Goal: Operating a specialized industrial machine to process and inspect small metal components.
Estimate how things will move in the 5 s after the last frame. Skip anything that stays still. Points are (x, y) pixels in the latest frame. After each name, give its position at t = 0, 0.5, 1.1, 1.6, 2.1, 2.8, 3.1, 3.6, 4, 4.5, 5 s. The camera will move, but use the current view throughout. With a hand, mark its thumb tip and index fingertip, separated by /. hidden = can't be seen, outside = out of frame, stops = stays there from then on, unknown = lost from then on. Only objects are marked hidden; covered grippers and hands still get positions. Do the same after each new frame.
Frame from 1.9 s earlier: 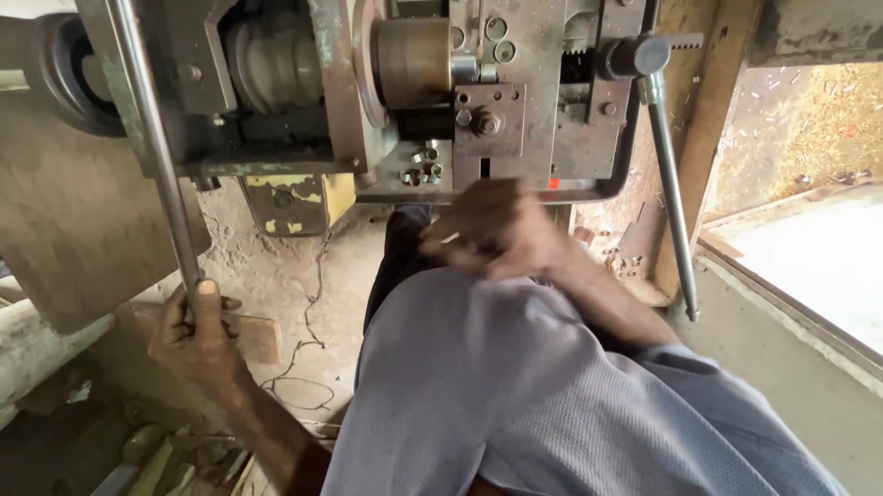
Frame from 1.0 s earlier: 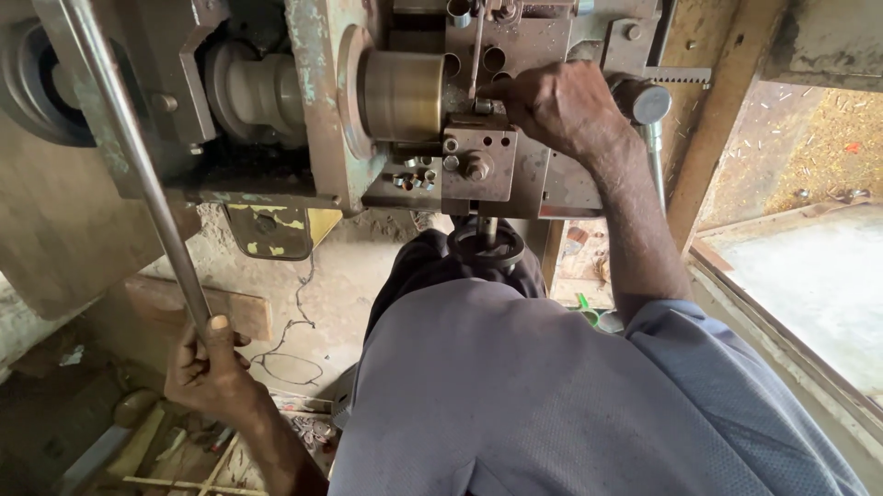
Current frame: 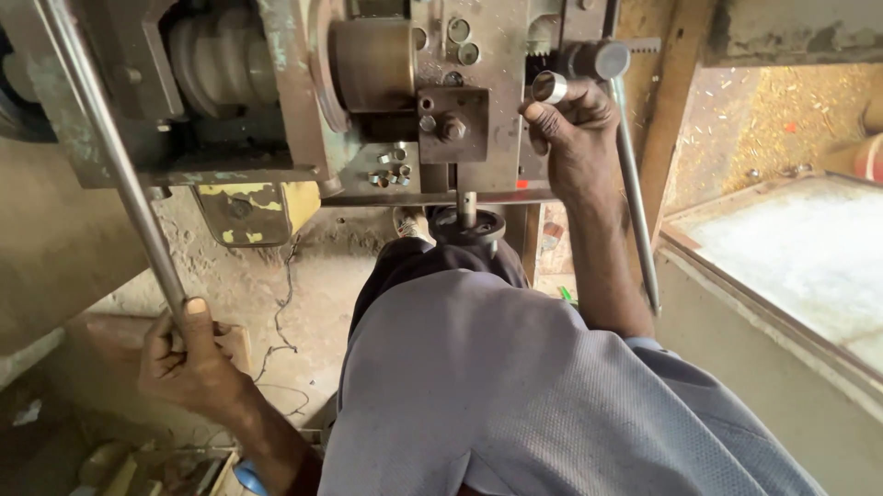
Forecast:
small metal ring: (549, 88) (459, 204) (437, 298) (435, 345) (405, 383) (478, 354) (685, 421) (587, 353) (530, 314) (476, 277) (445, 272)
long steel lever with knob: (121, 172) (103, 170) (143, 198) (155, 227) (131, 227) stops
left hand: (196, 301)/(192, 307) (151, 311)/(142, 307) (169, 324)/(149, 315) (163, 357)/(160, 353) (396, 413)/(385, 394) (480, 378)/(491, 343) (675, 440)/(738, 431) outside outside (479, 290)/(480, 260) (437, 297)/(436, 253)
right hand: (524, 108)/(537, 100) (459, 222)/(456, 207) (432, 317)/(432, 305) (451, 347)/(436, 355) (427, 377)/(411, 370) (599, 320)/(621, 323) (624, 227)/(638, 231) (676, 246)/(701, 229) (665, 246)/(703, 216) (536, 183)/(540, 169) (513, 187)/(532, 169)

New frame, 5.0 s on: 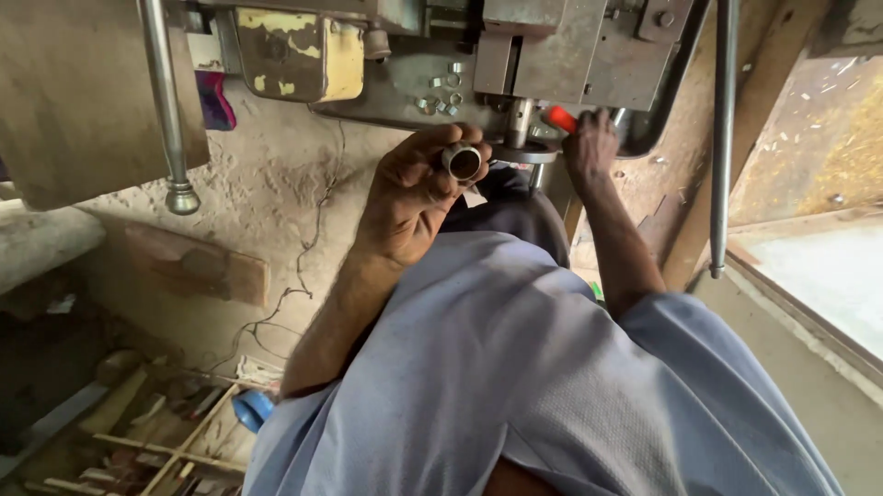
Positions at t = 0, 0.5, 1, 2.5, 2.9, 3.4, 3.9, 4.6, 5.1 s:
small metal ring: (462, 163) (469, 183) (490, 193) (486, 182) (491, 174) (484, 179) stops
red plastic handle: (561, 120) (632, 209) (578, 201) (572, 190) (568, 190) (559, 191) (555, 194) (558, 197) (557, 202)
left hand: (447, 186)/(454, 134) (460, 203)/(471, 157) (482, 211)/(492, 174) (506, 200)/(474, 113) (483, 192)/(488, 152) (490, 200)/(494, 164) (484, 190)/(492, 167) (482, 184)/(497, 169) (485, 189)/(499, 170)
right hand: (556, 143)/(580, 125) (618, 230)/(648, 207) (563, 242)/(595, 203) (560, 223)/(584, 199) (552, 222)/(577, 197) (538, 223)/(555, 199) (532, 223)/(545, 190) (537, 220)/(553, 194) (536, 224)/(550, 199)

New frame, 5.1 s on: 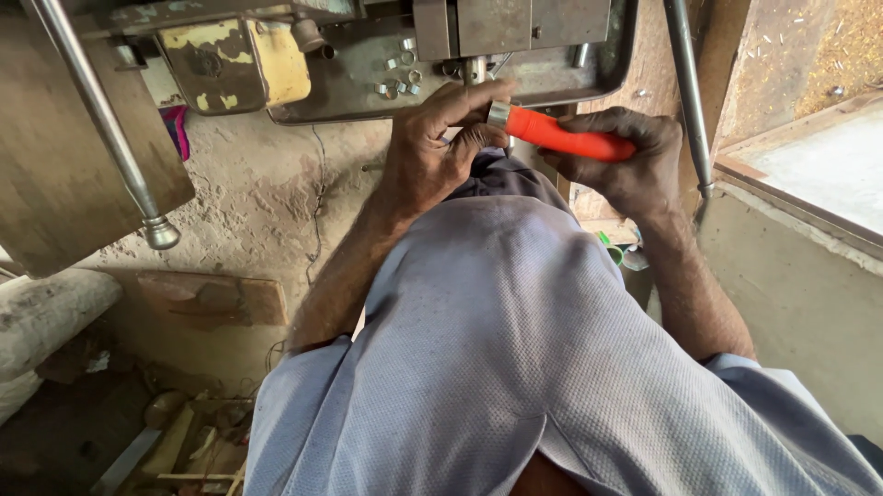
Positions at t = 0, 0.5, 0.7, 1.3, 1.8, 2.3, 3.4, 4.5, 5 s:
small metal ring: (499, 116) (500, 117) (494, 108) (497, 125) (495, 120) (495, 123) (493, 130) (534, 150) (525, 179)
red plastic handle: (570, 136) (567, 138) (565, 134) (558, 138) (550, 135) (546, 139) (547, 149) (537, 155) (538, 180)
left hand: (496, 125)/(509, 97) (486, 119)/(507, 108) (491, 120)/(502, 97) (501, 151)/(508, 102) (499, 132)/(509, 101) (485, 127)/(506, 107) (487, 134)/(504, 114) (543, 177)/(542, 113) (526, 205)/(533, 165)
right hand: (556, 156)/(568, 124) (552, 155)/(567, 127) (549, 158)/(564, 127) (543, 164)/(554, 111) (533, 161)/(543, 110) (534, 160)/(542, 116) (535, 167)/(542, 122) (548, 168)/(530, 144) (530, 198)/(530, 190)

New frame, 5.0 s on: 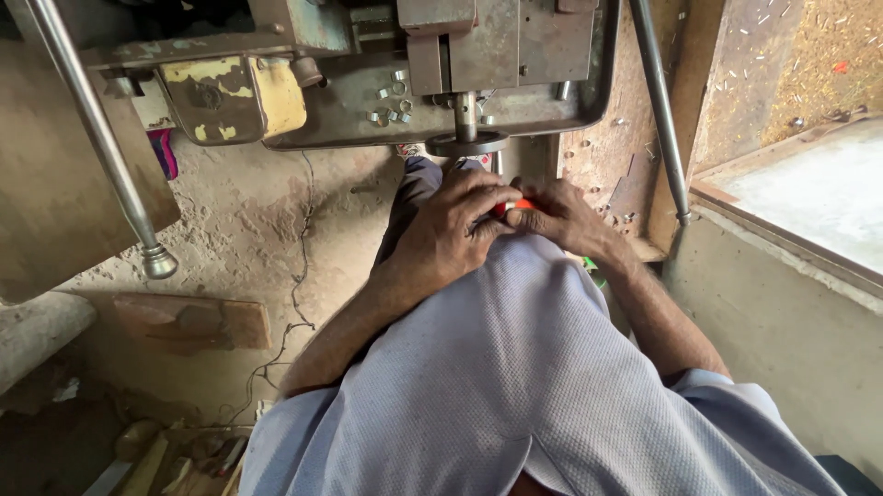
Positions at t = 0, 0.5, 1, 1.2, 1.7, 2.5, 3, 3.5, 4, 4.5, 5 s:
small metal ring: (508, 207) (502, 214) (496, 213) (494, 216) hidden hidden (432, 167) hidden hidden hidden hidden
red plastic handle: (521, 207) (518, 214) (514, 216) (513, 218) (513, 220) (517, 222) (558, 177) (533, 86) (521, 83) (521, 83) hidden
short steel rod: (564, 91) (564, 91) (564, 91) (564, 91) (564, 91) (564, 91) (564, 91) hidden hidden hidden (572, 39)
long steel lever with knob: (106, 138) (106, 138) (106, 138) (106, 138) (106, 138) (106, 138) (106, 138) (106, 138) (106, 138) (106, 138) (101, 19)
left hand: (510, 230)/(515, 193) (504, 236)/(506, 206) (494, 232)/(497, 205) (487, 232)/(495, 206) (481, 231)/(496, 208) (476, 230)/(496, 208) (448, 177)/(440, 155) (409, 96)/(407, 98) (396, 266)/(383, 254) (311, 244)/(300, 236) (165, 185)/(144, 170)
right hand: (514, 223)/(514, 215) (501, 225)/(501, 220) (493, 225)/(494, 220) (492, 225)/(494, 217) (489, 230)/(501, 226) (495, 244)/(492, 221) (544, 181)/(552, 166) (538, 81)/(562, 69) (582, 66)/(582, 75) (603, 64)/(605, 73) (573, 111)/(587, 99)

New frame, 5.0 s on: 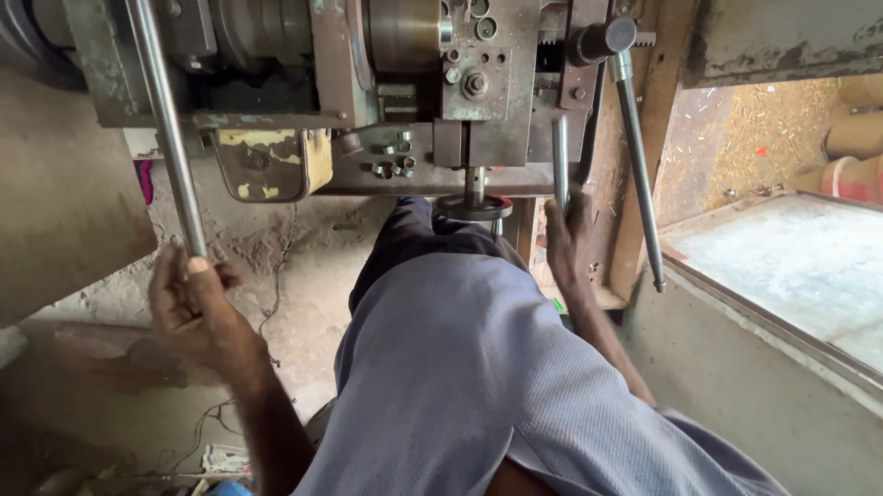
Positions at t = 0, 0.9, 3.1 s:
short steel rod: (560, 163) (503, 17) hidden
long steel lever with knob: (170, 138) (179, 112) (181, 117)
left hand: (191, 269)/(167, 252) (235, 244)/(230, 243) (242, 247)/(237, 242)
right hand: (551, 200)/(561, 190) (524, 71)/(524, 36) unknown

